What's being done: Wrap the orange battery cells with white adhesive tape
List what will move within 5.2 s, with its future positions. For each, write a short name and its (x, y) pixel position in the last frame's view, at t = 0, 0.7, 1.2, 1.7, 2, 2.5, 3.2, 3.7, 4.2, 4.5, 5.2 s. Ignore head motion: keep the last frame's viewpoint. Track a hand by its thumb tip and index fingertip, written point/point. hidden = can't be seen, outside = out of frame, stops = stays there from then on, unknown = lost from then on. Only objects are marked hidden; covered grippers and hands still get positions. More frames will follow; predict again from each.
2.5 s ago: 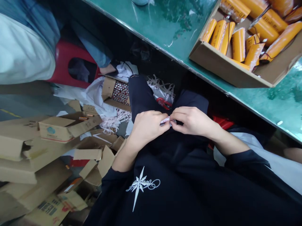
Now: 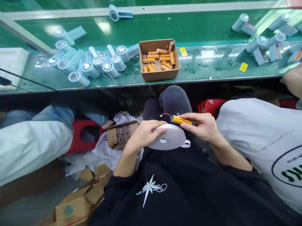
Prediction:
white tape roll: (165, 137) (161, 137) (158, 131) (145, 62) (145, 62) (145, 62) (145, 62) (147, 63) (124, 71) (134, 78) (146, 87)
orange battery cell: (181, 120) (175, 106) (248, 37) (216, 50) (208, 32) (160, 4) outside outside stops
light blue fan housing: (126, 52) (126, 52) (126, 52) (132, 43) (136, 37) (152, 30) (150, 28) outside stops
left hand: (166, 128)/(168, 125) (163, 121)/(165, 123) (156, 114)/(159, 112) (132, 39)/(134, 43) (132, 46)/(133, 45) (150, 34)/(151, 36) (155, 30)/(156, 33) (144, 81)/(149, 66) (133, 89)/(125, 69) (141, 95)/(133, 75) (147, 100)/(146, 87)
right hand: (181, 125)/(179, 116) (175, 121)/(176, 114) (228, 72)/(244, 64) (210, 80)/(220, 74) (206, 65)/(213, 59) (158, 22)/(158, 9) (157, 41)/(156, 39) (177, 61)/(177, 59) (164, 107)/(166, 109) (159, 50)/(157, 48) (171, 51)/(172, 45)

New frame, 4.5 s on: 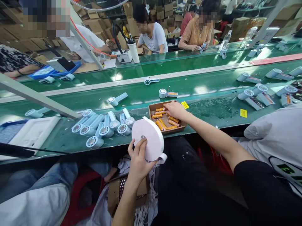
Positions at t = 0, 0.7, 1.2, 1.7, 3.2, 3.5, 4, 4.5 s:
white tape roll: (148, 139) (158, 145) (156, 144) (180, 160) (163, 118) stops
orange battery cell: hidden (179, 124) (177, 130) (214, 107) (193, 103) (173, 84) (163, 94) (168, 90)
light blue fan housing: (151, 80) (151, 80) (151, 80) (151, 80) (162, 94) (160, 95) (159, 96) (164, 92)
left hand: (154, 155)/(148, 141) (160, 159)/(159, 147) (151, 157)/(159, 147) (173, 169)/(180, 158) (156, 99)/(158, 99) (159, 94)/(159, 96) (162, 93)/(162, 94) (171, 111)/(169, 105)
right hand: (167, 110)/(164, 107) (182, 126)/(182, 121) (179, 138)/(174, 130) (205, 114)/(205, 110) (193, 113)/(198, 108) (169, 92)/(171, 85) (165, 99)/(163, 96) (185, 111)/(182, 108)

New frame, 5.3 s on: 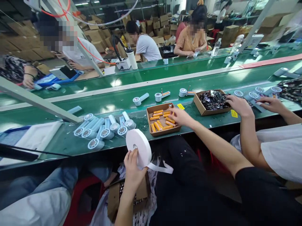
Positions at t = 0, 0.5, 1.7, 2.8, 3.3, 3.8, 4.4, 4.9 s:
white tape roll: (139, 148) (142, 147) (161, 152) (160, 152) (164, 149) (165, 149) (185, 169) (158, 126)
orange battery cell: hidden (174, 110) (189, 148) (191, 146) (188, 142) (187, 145) (233, 112) (207, 140)
light blue fan housing: (140, 99) (140, 99) (140, 99) (140, 99) (140, 99) (140, 99) (140, 99) (166, 93)
left hand: (144, 162)/(138, 149) (144, 162)/(142, 148) (168, 168)/(162, 154) (162, 167)/(163, 155) (160, 163)/(167, 152) (161, 163)/(170, 153) (185, 182)/(183, 164) (166, 100)/(164, 99)
right hand: (169, 117)/(166, 114) (173, 105)/(175, 103) (186, 150)/(187, 146) (189, 148)/(186, 145) (187, 142)/(185, 146) (185, 148)/(185, 150) (219, 115)/(218, 113) (206, 141)/(207, 137)

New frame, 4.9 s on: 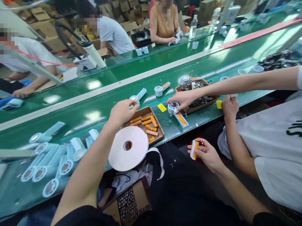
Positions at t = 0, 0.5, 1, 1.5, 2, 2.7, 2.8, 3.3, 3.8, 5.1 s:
white tape roll: (128, 148) (128, 148) (128, 148) (128, 148) (128, 148) (128, 148) (128, 148) (128, 148) (129, 148) (101, 176)
orange battery cell: (195, 149) (192, 150) (184, 153) (178, 153) (179, 147) (156, 91) (154, 93) (153, 94) (150, 96) (150, 96)
light blue fan housing: (136, 99) (144, 98) (150, 100) (150, 100) (150, 98) (154, 96) (152, 98) (150, 100) stops
left hand: (140, 106)/(138, 104) (142, 103)/(143, 96) (143, 106)/(144, 106) (147, 103)/(145, 104) (149, 97)/(147, 99) (151, 98)/(151, 98) (152, 97)/(152, 97) (153, 92)/(156, 93) (138, 163)/(143, 139) (118, 187)/(102, 176)
right hand: (194, 150)/(195, 141) (193, 154)/(194, 145) (181, 159)/(180, 148) (179, 166)/(174, 148) (179, 154)/(176, 142) (156, 97)/(154, 93) (157, 98)/(154, 95) (159, 101)/(157, 98) (171, 146)/(168, 145) (139, 134)/(137, 127)

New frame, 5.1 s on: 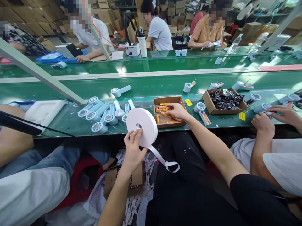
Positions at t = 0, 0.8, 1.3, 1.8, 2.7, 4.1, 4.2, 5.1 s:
white tape roll: (142, 127) (151, 130) (155, 126) (183, 150) (169, 116) stops
orange battery cell: (165, 109) (175, 116) (176, 118) (209, 101) (214, 111) (170, 91) stops
light blue fan housing: (120, 91) (120, 91) (120, 91) (120, 91) (160, 91) (162, 90) stops
light blue fan housing with battery: (202, 112) (202, 112) (202, 112) (202, 112) (202, 112) (204, 112) (203, 110) (221, 128)
left hand: (145, 143)/(142, 128) (150, 145)/(156, 130) (155, 141)/(160, 129) (186, 159)/(182, 141) (153, 92)/(155, 93) (185, 96)/(186, 94) (196, 108)/(198, 104) (221, 133)/(221, 117)
right hand: (166, 114)/(165, 109) (177, 118)/(172, 110) (179, 122)/(175, 114) (206, 102)/(209, 97) (204, 101)/(213, 92) (204, 115)/(205, 111) (207, 116)/(206, 115) (253, 118)/(244, 121)

